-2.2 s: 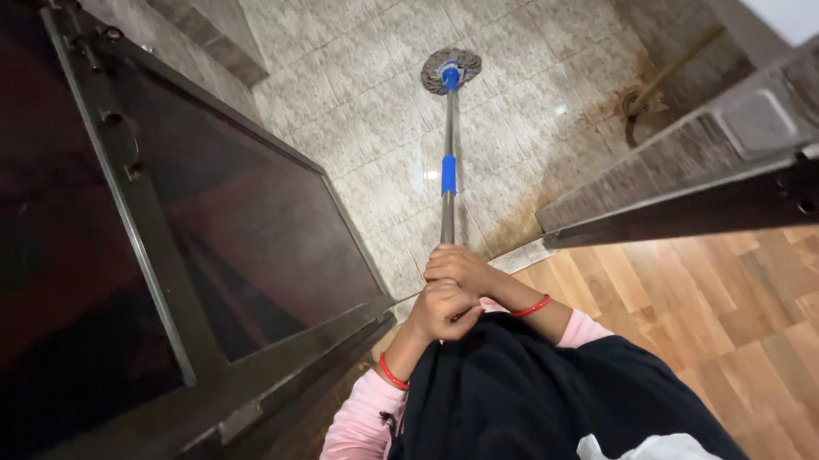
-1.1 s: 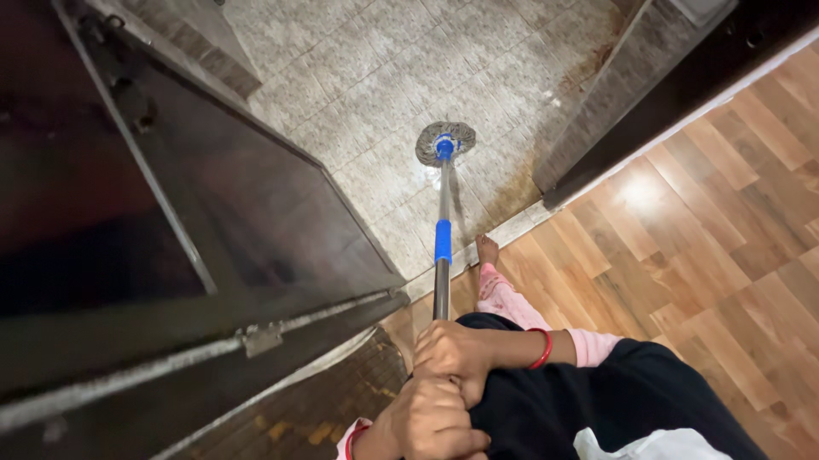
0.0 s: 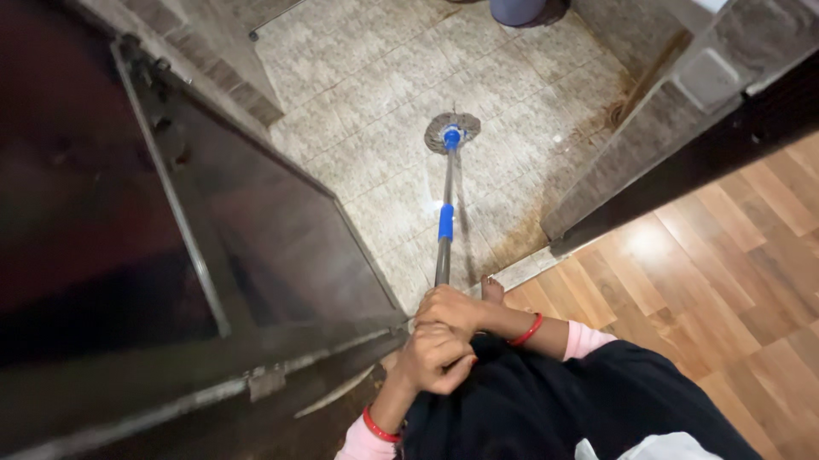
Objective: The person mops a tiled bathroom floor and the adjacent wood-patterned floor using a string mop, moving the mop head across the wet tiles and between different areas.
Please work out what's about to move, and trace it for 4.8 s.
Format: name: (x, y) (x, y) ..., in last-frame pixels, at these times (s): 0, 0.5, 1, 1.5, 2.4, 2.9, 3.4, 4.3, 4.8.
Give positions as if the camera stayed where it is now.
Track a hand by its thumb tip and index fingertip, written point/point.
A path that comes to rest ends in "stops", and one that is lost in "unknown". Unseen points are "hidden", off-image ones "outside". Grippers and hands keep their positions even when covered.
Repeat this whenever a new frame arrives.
string mop with blue and metal handle: (445, 222) (414, 336) (439, 258) (458, 169) (424, 344) (433, 281) (448, 172) (465, 262) (458, 221)
left hand: (471, 358)/(466, 355) outside outside/(442, 458) (497, 311)/(485, 301) outside outside (486, 304)/(475, 303) (522, 444)/(515, 421) (515, 379)/(508, 374)
right hand: (432, 345)/(430, 327) outside (454, 428)/(448, 402) (463, 300)/(446, 281) outside outside/(441, 435) (454, 298)/(447, 277) (466, 367)/(455, 353) (461, 342)/(460, 335)

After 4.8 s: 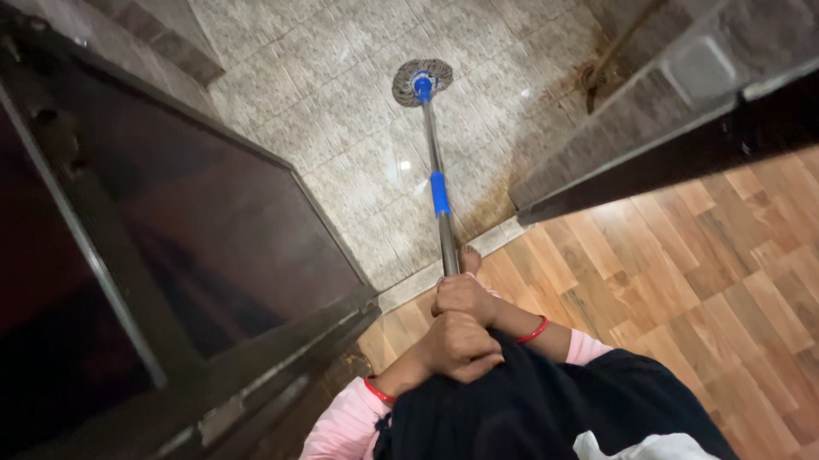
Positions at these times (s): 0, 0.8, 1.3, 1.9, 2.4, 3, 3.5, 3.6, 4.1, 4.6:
string mop with blue and metal handle: (439, 193) (465, 111) (466, 190) (469, 245) (479, 176) (475, 130) (484, 222) (484, 240) (482, 257) (460, 143)
left hand: (500, 361)/(493, 356) (509, 201)/(510, 183) (503, 297)/(509, 283) (505, 341)/(527, 305) (522, 290)/(528, 274) (504, 231)/(500, 220) (524, 315)/(512, 306) (532, 332)/(516, 322) (555, 372)/(569, 346) (505, 260)/(506, 241)
right hand: (442, 321)/(441, 314) (508, 200)/(489, 186) (507, 293)/(500, 274) (511, 361)/(506, 322) (495, 340)/(519, 342) (478, 260)/(501, 264) (505, 378)/(529, 374) (512, 409)/(542, 405) (537, 459)/(560, 452) (497, 292)/(524, 287)

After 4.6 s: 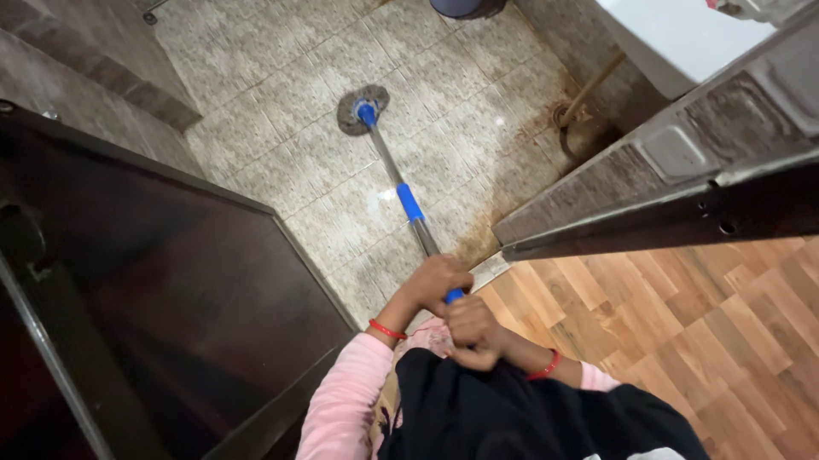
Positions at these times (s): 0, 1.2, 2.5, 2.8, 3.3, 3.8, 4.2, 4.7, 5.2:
string mop with blue and metal handle: (408, 202) (426, 328) (442, 285) (453, 336) (484, 357) (474, 331) (426, 277) (390, 230) (438, 284)
left hand: (460, 310)/(460, 291) (521, 447)/(533, 421) (510, 368)/(517, 357) (537, 424)/(541, 409) (602, 453)/(599, 427) (578, 433)/(582, 417) (517, 371)/(518, 357) (457, 316)/(459, 302) (511, 368)/(517, 353)
right hand: (448, 349)/(473, 343) outside (517, 429)/(541, 425) outside outside outside (530, 437)/(549, 423) (449, 358)/(473, 352) (519, 431)/(547, 421)

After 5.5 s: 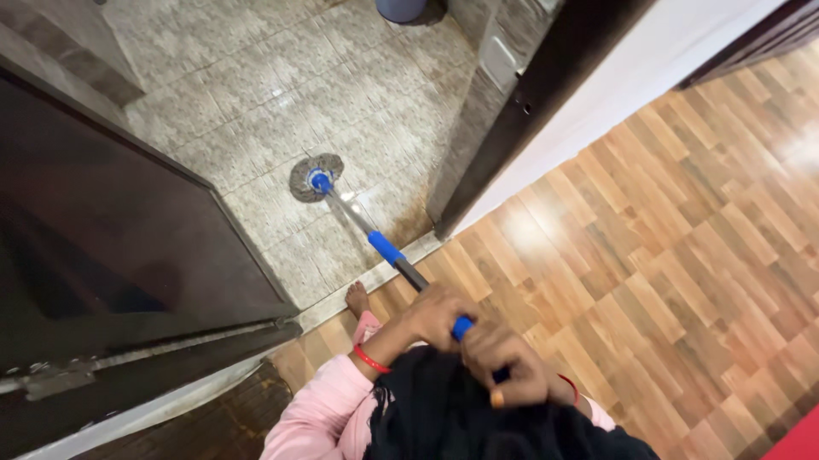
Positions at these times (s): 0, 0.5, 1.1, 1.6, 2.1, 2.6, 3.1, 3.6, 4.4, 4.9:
string mop with blue and metal handle: (384, 247) (372, 230) (334, 167) (367, 199) (392, 261) (353, 238) (314, 193) (338, 215) (361, 275) (322, 208)
left hand: (467, 343)/(473, 323) (449, 343)/(447, 324) (390, 257)/(390, 245) (427, 283)/(430, 272) (471, 342)/(485, 311) (444, 344)/(453, 319) (382, 288)/(378, 274) (410, 302)/(405, 291) (461, 389)/(463, 368) (400, 309)/(399, 295)
right hand: (499, 394)/(497, 382) (456, 389)/(480, 377) (378, 281)/(403, 279) (418, 315)/(447, 304) (534, 405)/(502, 396) (430, 375)/(450, 366) (366, 304)/(378, 304) (389, 327)/(404, 328) (460, 448)/(479, 428) (372, 324)/(389, 321)

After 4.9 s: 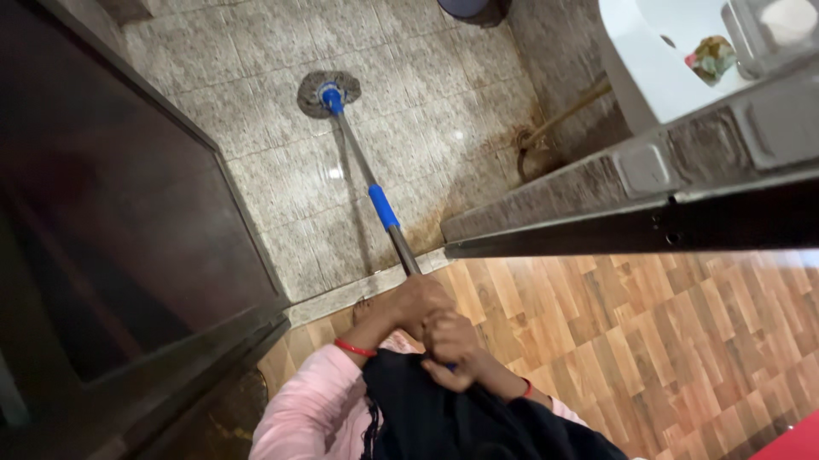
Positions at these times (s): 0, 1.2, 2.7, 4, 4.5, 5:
string mop with blue and metal handle: (383, 207) (438, 350) (389, 229) (385, 257) (362, 223) (386, 356)
left hand: (435, 330)/(439, 317) outside/(532, 456) (439, 340)/(434, 325) (442, 378)/(446, 363) (410, 334)/(411, 320) outside/(470, 443)
right hand: (428, 361)/(445, 361) outside (423, 369)/(442, 374) (439, 434)/(451, 421) (399, 371)/(410, 368) outside

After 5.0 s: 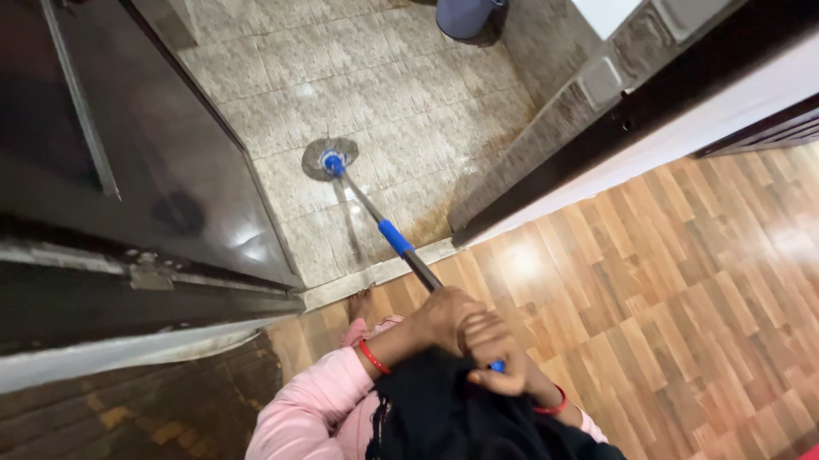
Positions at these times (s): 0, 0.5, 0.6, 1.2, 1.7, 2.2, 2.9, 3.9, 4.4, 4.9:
string mop with blue and metal handle: (394, 238) (399, 238) (397, 220) (353, 150) (377, 193) (424, 274) (360, 193) (429, 311) (429, 304) (392, 205)
left hand: (484, 347)/(473, 326) (494, 353)/(511, 325) (494, 336)/(507, 309) (412, 245)/(407, 233) (446, 288)/(438, 276) (521, 399)/(531, 380) (433, 296)/(434, 282) outside/(569, 444) outside/(569, 458) (457, 314)/(466, 303)
right hand: (476, 377)/(493, 366) (522, 394)/(524, 373) (519, 368)/(522, 350) (406, 260)/(415, 253) (437, 309)/(448, 303) (548, 453)/(553, 436) (439, 307)/(446, 303) outside outside (450, 324)/(463, 327)

